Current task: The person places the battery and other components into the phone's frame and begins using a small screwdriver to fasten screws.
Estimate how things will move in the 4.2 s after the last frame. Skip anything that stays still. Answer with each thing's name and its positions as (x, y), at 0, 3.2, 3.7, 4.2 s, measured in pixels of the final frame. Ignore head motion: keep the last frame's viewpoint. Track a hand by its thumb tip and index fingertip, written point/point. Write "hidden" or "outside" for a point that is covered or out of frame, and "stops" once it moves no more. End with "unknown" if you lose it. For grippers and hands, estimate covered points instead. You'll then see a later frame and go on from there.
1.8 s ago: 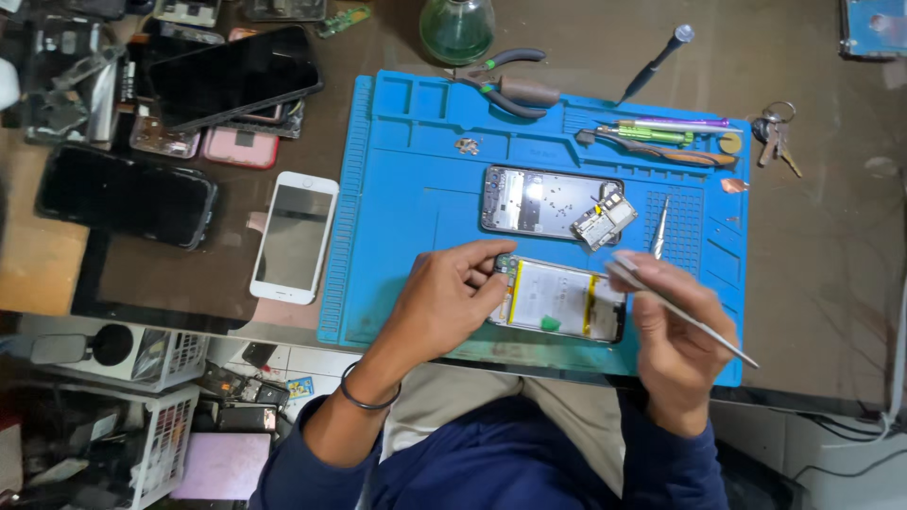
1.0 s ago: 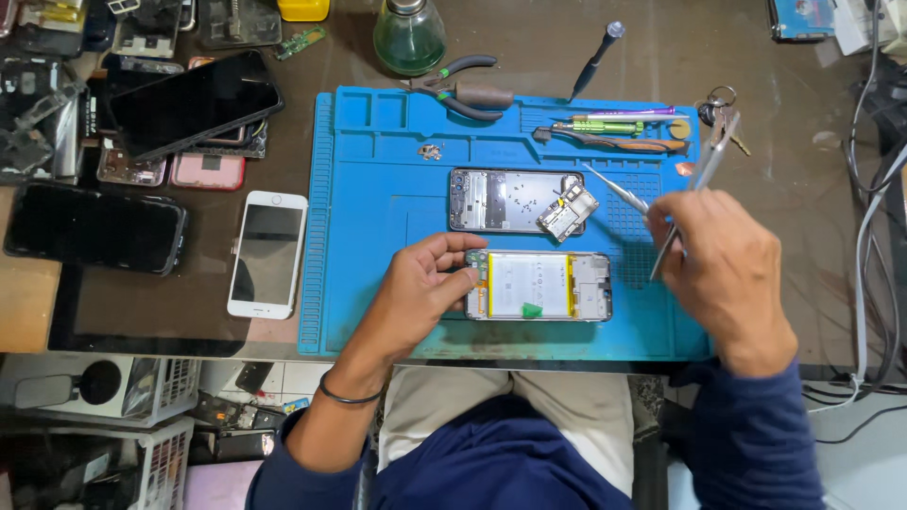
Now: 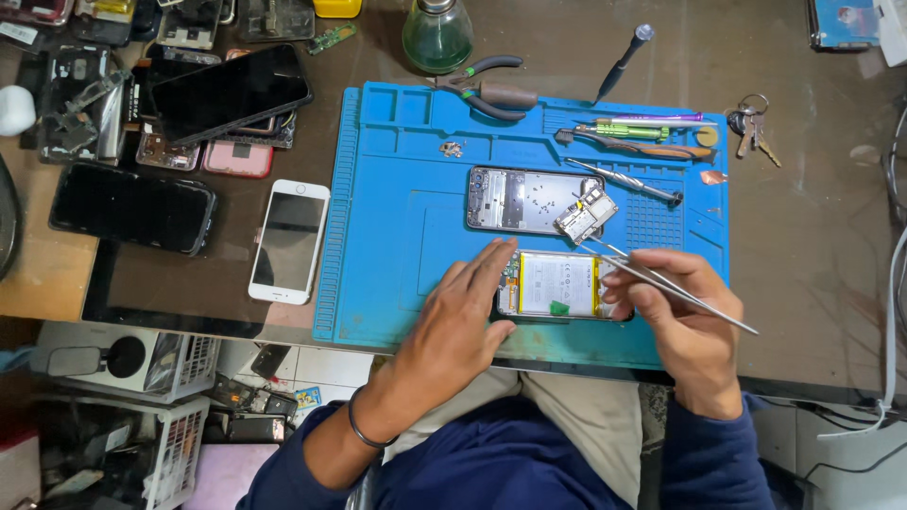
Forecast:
left hand: (511, 330)/(514, 244) outside unknown

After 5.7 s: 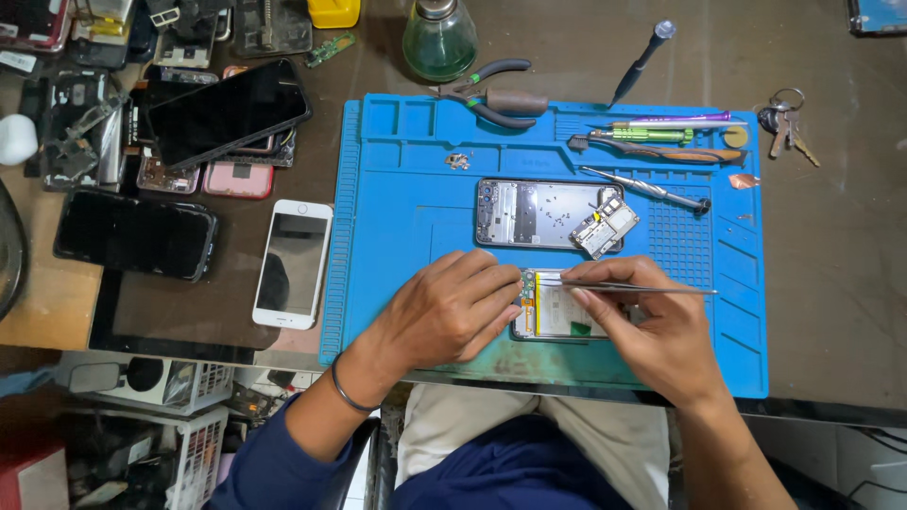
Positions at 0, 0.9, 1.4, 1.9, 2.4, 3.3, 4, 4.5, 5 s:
metal tweezers: (631, 288) (623, 294) (623, 295) (622, 302) (621, 304) (620, 303) (621, 302) (652, 293) (689, 308)
right hand: (577, 289)/(582, 280) (573, 292)/(575, 284) (573, 294)/(575, 290) (572, 297)/(572, 294) (572, 296)/(569, 292) (572, 297)/(571, 294) (572, 297)/(572, 294) (596, 289)/(605, 281) (630, 299)/(636, 288)

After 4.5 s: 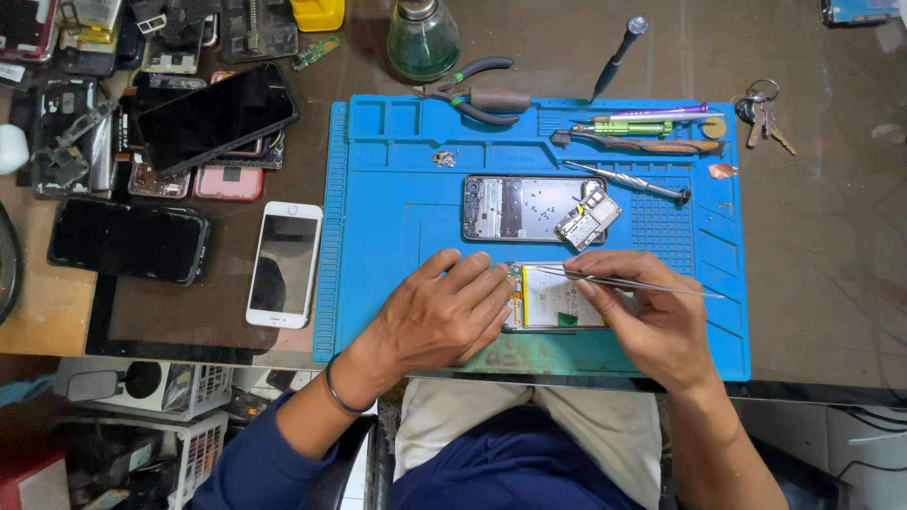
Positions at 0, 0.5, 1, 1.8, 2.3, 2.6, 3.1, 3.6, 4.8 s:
metal tweezers: (631, 283) (666, 297) (714, 309) (676, 307) (644, 293) (699, 293) (685, 150) (596, 119) (612, 125)
left hand: (509, 309)/(513, 281) (511, 306)/(510, 281) (514, 308)/(505, 290) (518, 315)/(518, 273) (521, 343)/(507, 283) (520, 341)/(506, 282) (520, 340)/(507, 277) (521, 339)/(504, 279) (528, 302)/(512, 269)
right hand: (578, 281)/(586, 274) (610, 290)/(615, 279) (666, 287)/(673, 277) (655, 291)/(633, 280) (608, 337)/(623, 283) (673, 326)/(662, 262) (714, 223)/(681, 173) (646, 139)/(628, 137) (598, 328)/(599, 270)

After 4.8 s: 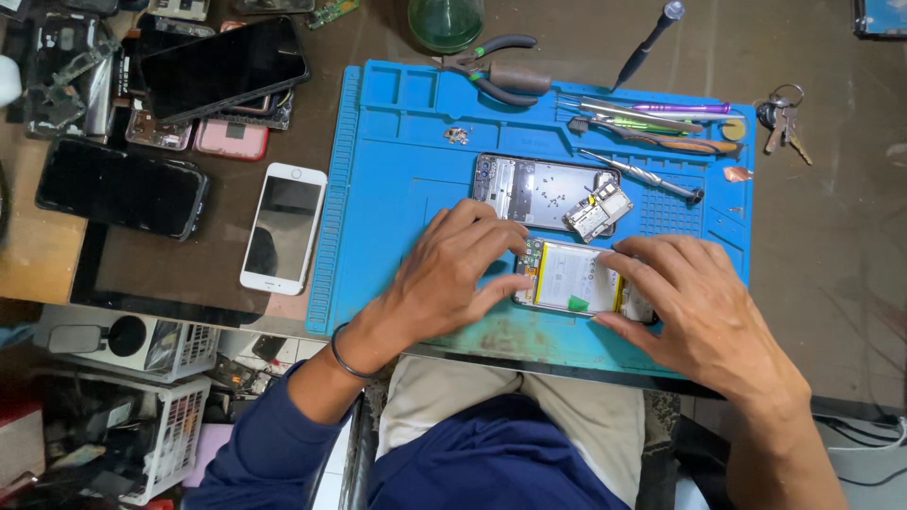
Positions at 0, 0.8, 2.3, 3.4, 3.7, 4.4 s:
silver shielded motherboard: (599, 211) (599, 211) (602, 203) (648, 194) (617, 202) (608, 205)
black loudspeaker module: (607, 184) (607, 184) hidden (567, 171) (559, 156) (599, 167)
left hand: (532, 286)/(518, 251) (521, 265)/(524, 241) (592, 227)/(606, 171) (549, 145)/(566, 128) (535, 133)/(547, 109) (572, 166)/(580, 133)
right hand: (597, 320)/(605, 261) (596, 315)/(614, 274) (605, 216)/(636, 203) (667, 178)/(672, 162) (640, 183)/(640, 164) (636, 196)/(634, 162)

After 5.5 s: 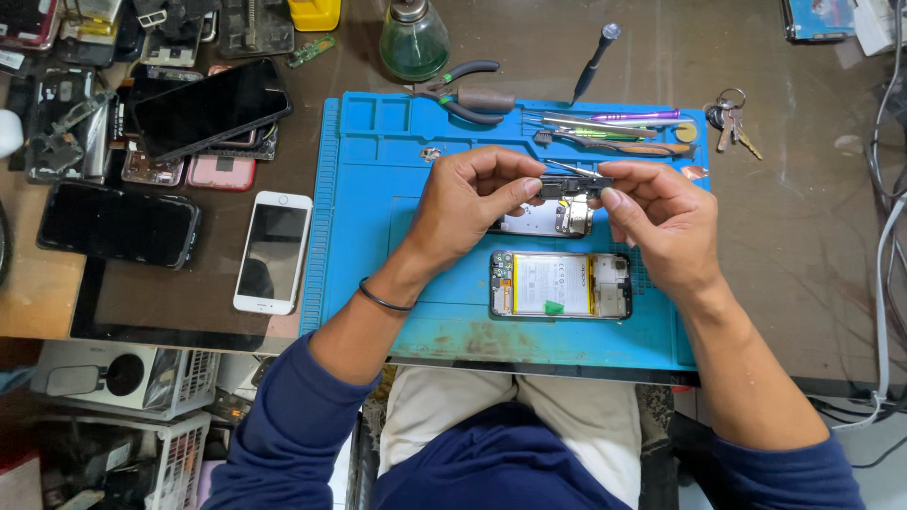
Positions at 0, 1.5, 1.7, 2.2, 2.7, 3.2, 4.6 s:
black loudspeaker module: (570, 186) (526, 287) (539, 275) (548, 265) (506, 283) stops
left hand: (540, 184)/(542, 167) (501, 274)/(518, 263) (514, 281)/(525, 259) (504, 269)/(518, 247) (478, 280)/(495, 249) (502, 298)/(507, 263) (496, 280)/(510, 249)
right hand: (610, 192)/(605, 168) (566, 293)/(551, 288) (570, 277)/(562, 252) (558, 273)/(555, 266) (521, 289)/(520, 258) (517, 292)/(518, 269) (615, 265)/(600, 263)

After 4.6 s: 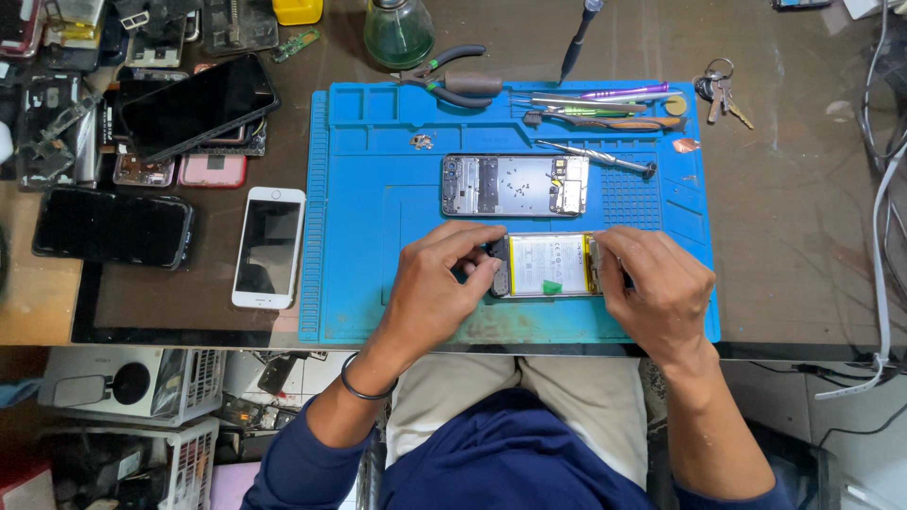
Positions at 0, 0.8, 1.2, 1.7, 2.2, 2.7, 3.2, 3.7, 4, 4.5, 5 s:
left hand: (490, 261)/(502, 229) (492, 267)/(503, 233) (499, 273)/(507, 234) (499, 274)/(507, 235) (498, 275)/(502, 235) (496, 274)/(500, 239) (496, 274)/(497, 230) (500, 267)/(497, 231) (502, 269)/(502, 232) (482, 288)/(484, 298) (500, 289)/(503, 296)
right hand: (608, 239)/(593, 238) (602, 242)/(588, 239) (570, 271)/(545, 266) (528, 305)/(507, 296) (536, 309)/(508, 296) (540, 307)/(504, 294) (550, 299)/(537, 259) (554, 294)/(542, 255) (554, 295)/(543, 254) (560, 289)/(559, 247) (521, 273)/(516, 265)

